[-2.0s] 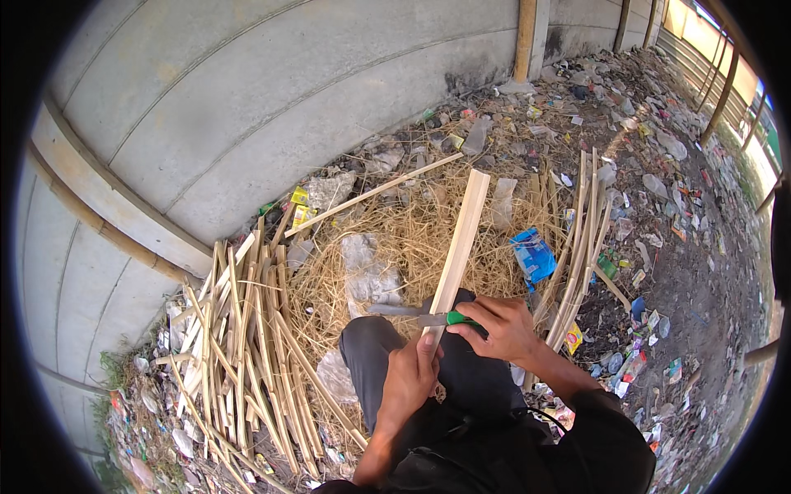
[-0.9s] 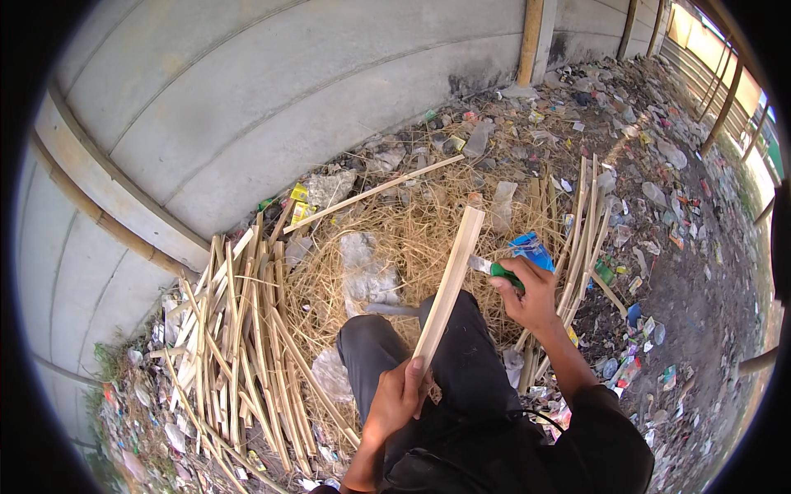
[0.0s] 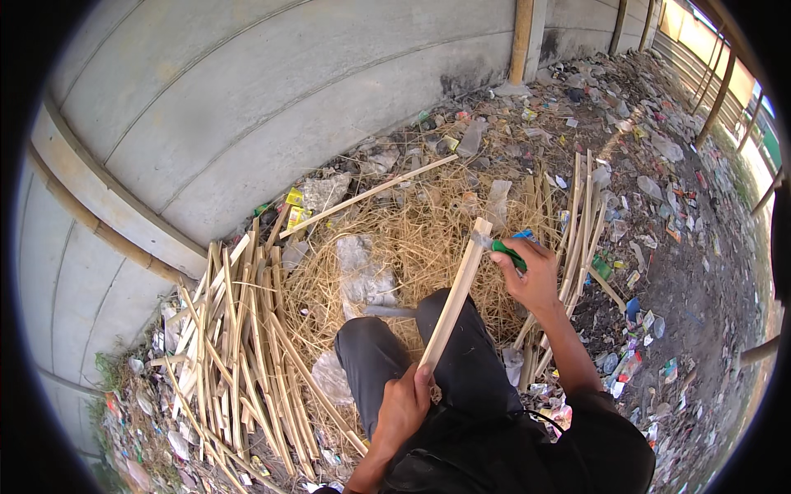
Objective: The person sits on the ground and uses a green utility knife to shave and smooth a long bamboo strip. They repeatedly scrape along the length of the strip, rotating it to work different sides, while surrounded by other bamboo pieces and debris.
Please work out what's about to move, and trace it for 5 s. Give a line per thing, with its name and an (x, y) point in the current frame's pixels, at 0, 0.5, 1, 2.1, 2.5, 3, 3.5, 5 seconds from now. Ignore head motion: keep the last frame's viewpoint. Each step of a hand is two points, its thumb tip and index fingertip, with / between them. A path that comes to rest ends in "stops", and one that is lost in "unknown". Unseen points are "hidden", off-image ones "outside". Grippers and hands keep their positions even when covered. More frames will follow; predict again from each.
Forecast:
long flat bamboo strip: (451, 309) (447, 304) (439, 328) (443, 300) (452, 323) (441, 305) (439, 305) (444, 321)
green-handled utility knife: (499, 248) (486, 272) (479, 282) (447, 325) (530, 227) (452, 320) (467, 289) (521, 240)
left hand: (423, 364)/(429, 381) (424, 354)/(435, 371) (424, 330)/(455, 345) (434, 340)/(434, 338) (431, 363)/(435, 374) (429, 349)/(426, 352) (429, 351)/(418, 356) (424, 364)/(424, 378)
right hand: (493, 254)/(502, 242) (477, 281)/(482, 270) (461, 294)/(470, 286) (444, 336)/(452, 316) (515, 238)/(524, 228) (447, 331)/(457, 313) (462, 299)/(472, 282) (507, 251)/(516, 240)

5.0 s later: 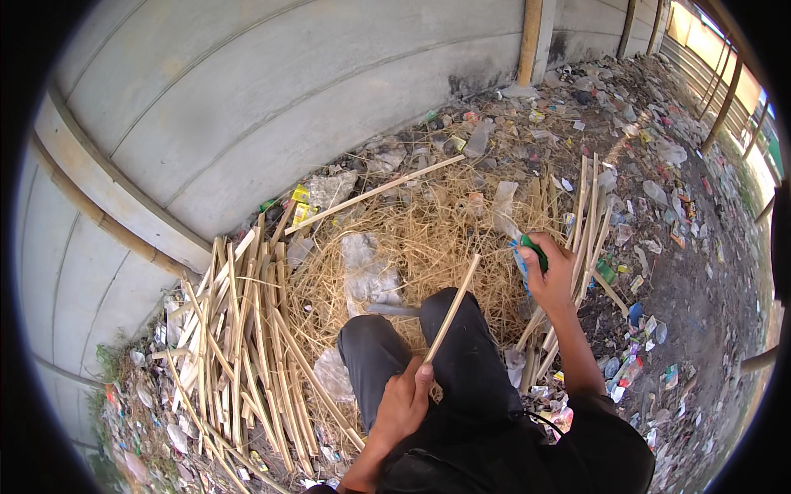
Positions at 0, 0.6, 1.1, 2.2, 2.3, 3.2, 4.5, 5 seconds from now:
long flat bamboo strip: (447, 321) (446, 307) (446, 313) (444, 307) (443, 306) (457, 343) (445, 313) (424, 341)
green-handled utility knife: (525, 242) (455, 316) (469, 290) (456, 315) (456, 315) (560, 215) (466, 298) (530, 236)
left hand: (427, 363)/(426, 378) (431, 341)/(438, 359) (430, 347)/(436, 367) (426, 345)/(433, 367) (426, 345)/(432, 367) (429, 376)/(434, 392) (423, 354)/(425, 369) (417, 355)/(430, 374)
right hand: (512, 252)/(520, 242) (452, 327)/(471, 311) (465, 299)/(484, 289) (452, 327)/(468, 314) (452, 327)/(468, 314) (540, 221)/(554, 227) (461, 306)/(479, 296) (520, 240)/(524, 232)

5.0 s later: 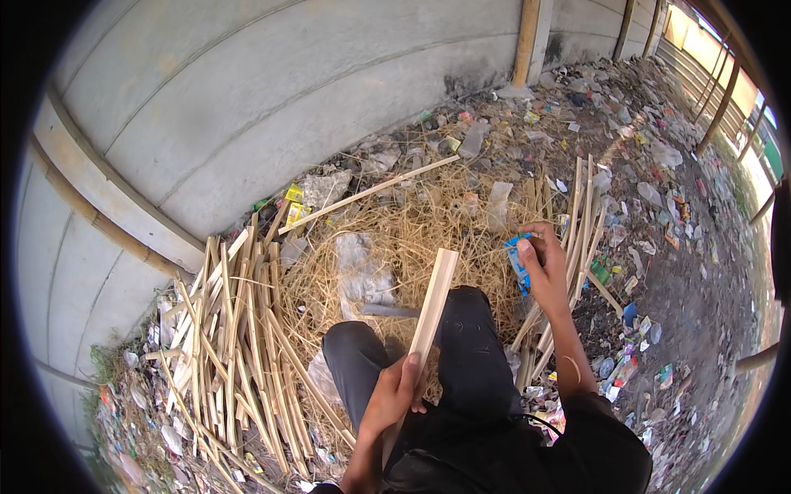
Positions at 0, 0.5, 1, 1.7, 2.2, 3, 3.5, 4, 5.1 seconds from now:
long flat bamboo strip: (421, 342) (428, 352) (426, 350) (431, 344) (434, 337) (432, 333) (425, 334) (430, 330) (429, 327)
green-handled utility knife: (528, 237) (486, 251) (474, 268) (469, 292) (450, 323) (448, 320) (457, 308) (455, 304) (449, 314)
left hand: (414, 356)/(427, 375) (419, 338)/(441, 346) (432, 328)/(456, 327) (440, 335)/(447, 319) (437, 337)/(447, 337) (432, 334)/(439, 342) (424, 343)/(429, 351) (431, 343)/(424, 342) (429, 343)/(421, 328)
right hand: (518, 241)/(522, 233) (461, 264)/(465, 259) (466, 281)/(473, 261) (461, 306)/(475, 289) (446, 335)/(463, 318) (445, 328)/(460, 313) (455, 316)/(471, 300) (449, 314)/(466, 301) (447, 315)/(462, 303)

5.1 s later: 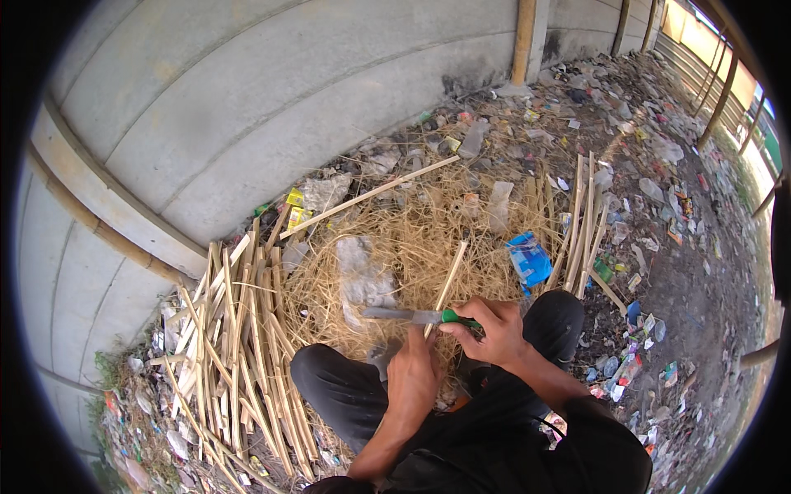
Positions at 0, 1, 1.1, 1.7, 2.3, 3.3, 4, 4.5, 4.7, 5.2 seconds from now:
long flat bamboo strip: (429, 331) (438, 335) (436, 333) (449, 267) (445, 266) (448, 266) (466, 278) (461, 264) (459, 263) (465, 303)
green-handled utility knife: (447, 317) (505, 224) (504, 220) (442, 322) (442, 316) (441, 315) (512, 223) (446, 325) (445, 318) (559, 187)
left hand: (429, 347)/(420, 332) (417, 404)/(427, 410) (415, 401)/(424, 410) (421, 355)/(426, 368) (419, 349)/(421, 362) (419, 351)/(420, 363) (421, 370)/(415, 377) (427, 354)/(419, 357) (425, 351)/(416, 356) (419, 388)/(411, 393)
right hand: (445, 319)/(461, 307) (481, 231)/(477, 247) (484, 229)/(479, 242) (443, 335)/(449, 311) (442, 328)/(448, 307) (441, 325)/(448, 309) (502, 239)/(511, 229) (444, 333)/(452, 314) (442, 331)/(451, 312) (553, 191)/(555, 189)

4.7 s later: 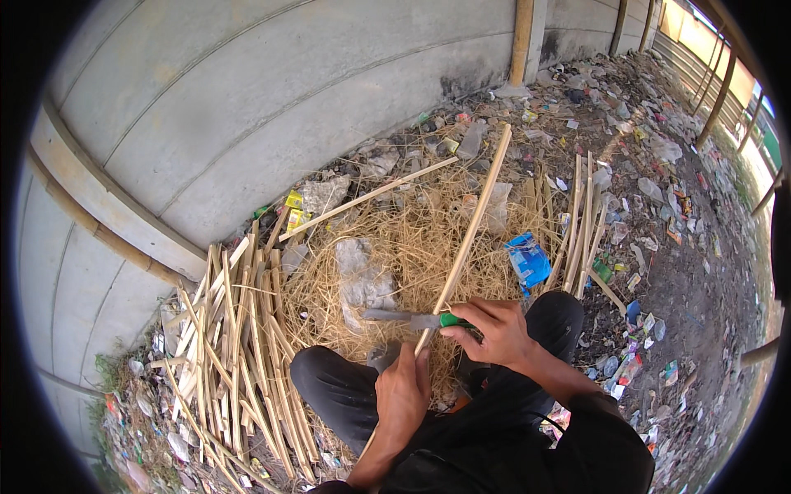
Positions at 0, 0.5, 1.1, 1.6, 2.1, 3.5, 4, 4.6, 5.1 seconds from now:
long flat bamboo strip: (459, 264) (465, 305) (428, 271) (439, 260) (445, 263) (453, 264) (450, 263) (439, 271) (453, 263)
green-handled utility knife: (445, 320) (558, 189) (497, 245) (438, 322) (443, 314) (448, 310) (445, 306) (465, 288) (443, 316)
left hand: (425, 352)/(416, 357) (419, 389)/(411, 394) (407, 359)/(416, 369) (416, 350)/(424, 363) (418, 355)/(421, 366) (417, 358)/(412, 361) (411, 360)/(404, 364) (410, 364)/(406, 369) (419, 358)/(411, 354)
right hand: (442, 333)/(451, 314) (552, 192)/(554, 190) (490, 259)/(497, 243) (435, 334)/(444, 315) (442, 322)/(450, 305) (443, 323)/(454, 304) (440, 317)/(452, 299) (460, 296)/(471, 280) (439, 327)/(447, 310)

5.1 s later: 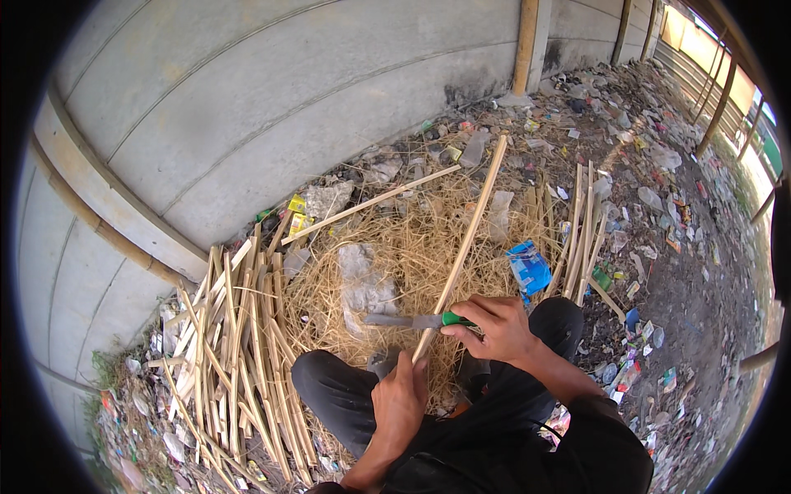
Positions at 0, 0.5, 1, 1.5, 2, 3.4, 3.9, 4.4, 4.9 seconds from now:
long flat bamboo strip: (457, 268) (448, 289) (453, 273) (451, 279) (429, 289) (452, 302) (449, 284) (451, 279) (450, 277)
green-handled utility knife: (447, 320) (515, 249) (443, 333) (460, 309) (518, 238) (486, 280) (463, 315) (450, 329) (451, 324)
left hand: (422, 362)/(414, 357) (416, 377)/(414, 372) (422, 356)/(412, 352) (420, 364)/(411, 361) (400, 369)/(409, 377) (428, 339)/(437, 339) (426, 348)/(434, 364) (429, 344)/(428, 361) (425, 348)/(424, 359)
right hand: (443, 330)/(452, 314) (508, 257)/(516, 247) (440, 344)/(449, 327) (458, 309)/(470, 295) (514, 239)/(519, 237) (458, 293)/(467, 300) (458, 326)/(469, 308) (448, 341)/(456, 324) (448, 333)/(457, 318)

